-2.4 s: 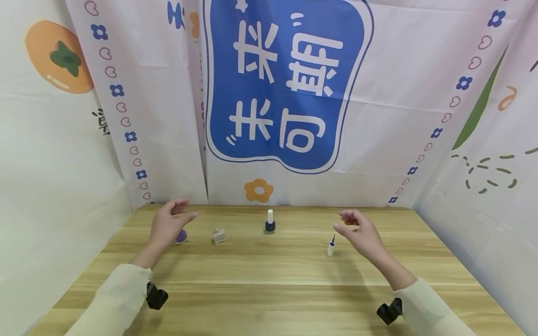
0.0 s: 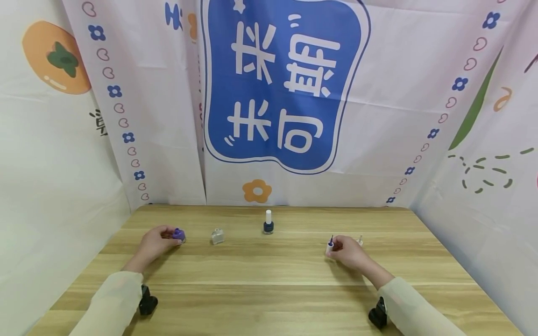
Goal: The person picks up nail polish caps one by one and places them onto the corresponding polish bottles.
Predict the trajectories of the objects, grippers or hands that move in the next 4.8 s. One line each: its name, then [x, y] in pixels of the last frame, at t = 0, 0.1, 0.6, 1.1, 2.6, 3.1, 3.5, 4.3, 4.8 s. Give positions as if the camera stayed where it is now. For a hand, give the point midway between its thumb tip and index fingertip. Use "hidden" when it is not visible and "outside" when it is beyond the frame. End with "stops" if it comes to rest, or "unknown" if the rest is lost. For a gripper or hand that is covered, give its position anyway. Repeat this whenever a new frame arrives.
purple nail polish bottle: [179, 236] [179, 236] [179, 237] [177, 236] hidden [228, 236] [242, 241] [262, 249] [270, 251]
white cap with purple brush: [330, 248] [330, 248] [330, 248] [330, 245] [331, 232] [327, 232] [321, 233] [308, 240] [302, 243]
right hand: [321, 251] [321, 251] [321, 251] [322, 248] [323, 236] [319, 235] [312, 236] [299, 244] [294, 247]

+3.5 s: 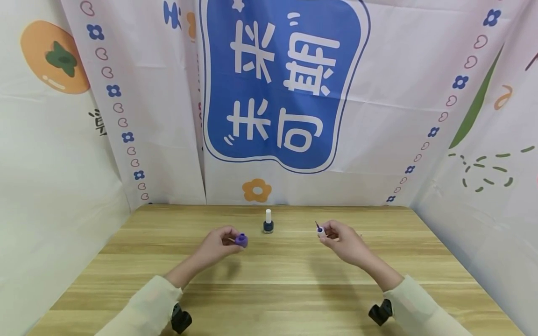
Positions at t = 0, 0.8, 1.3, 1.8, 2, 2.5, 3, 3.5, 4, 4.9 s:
purple nail polish bottle: [241, 241] [261, 248] [269, 251] [272, 252] [272, 252] [272, 254] [274, 254] [275, 254] stops
white cap with purple brush: [321, 232] [307, 240] [302, 243] [300, 244] [299, 244] [298, 245] [296, 242] [292, 243] stops
left hand: [236, 244] [256, 252] [263, 254] [266, 255] [266, 255] [266, 256] [268, 258] [270, 258] stops
right hand: [312, 235] [298, 243] [293, 246] [291, 246] [291, 246] [289, 247] [286, 245] [282, 246] stops

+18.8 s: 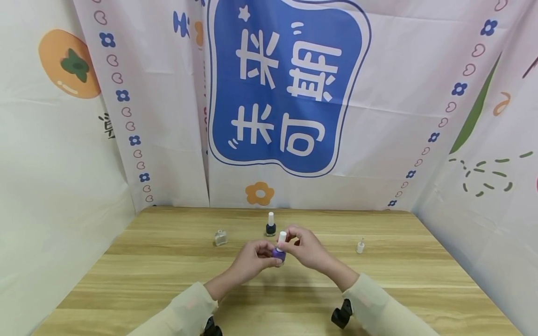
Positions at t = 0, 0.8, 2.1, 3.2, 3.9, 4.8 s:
purple nail polish bottle: [279, 255] [278, 253] [291, 236] [299, 233] [304, 237] [304, 238]
white cap with purple brush: [282, 238] [281, 237] [294, 223] [301, 221] [307, 225] [307, 226]
left hand: [273, 257] [274, 256] [286, 238] [293, 234] [298, 238] [298, 238]
right hand: [272, 244] [271, 243] [286, 229] [293, 225] [298, 229] [298, 231]

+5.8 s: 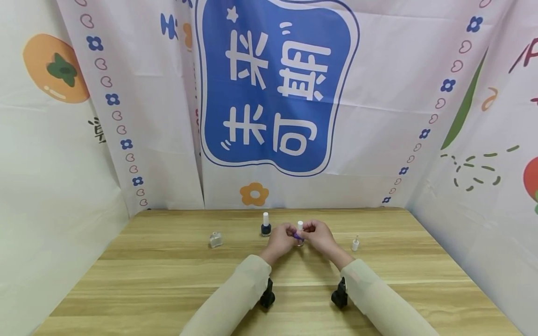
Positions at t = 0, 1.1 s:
left hand: [292, 237] [277, 236]
right hand: [293, 231] [305, 226]

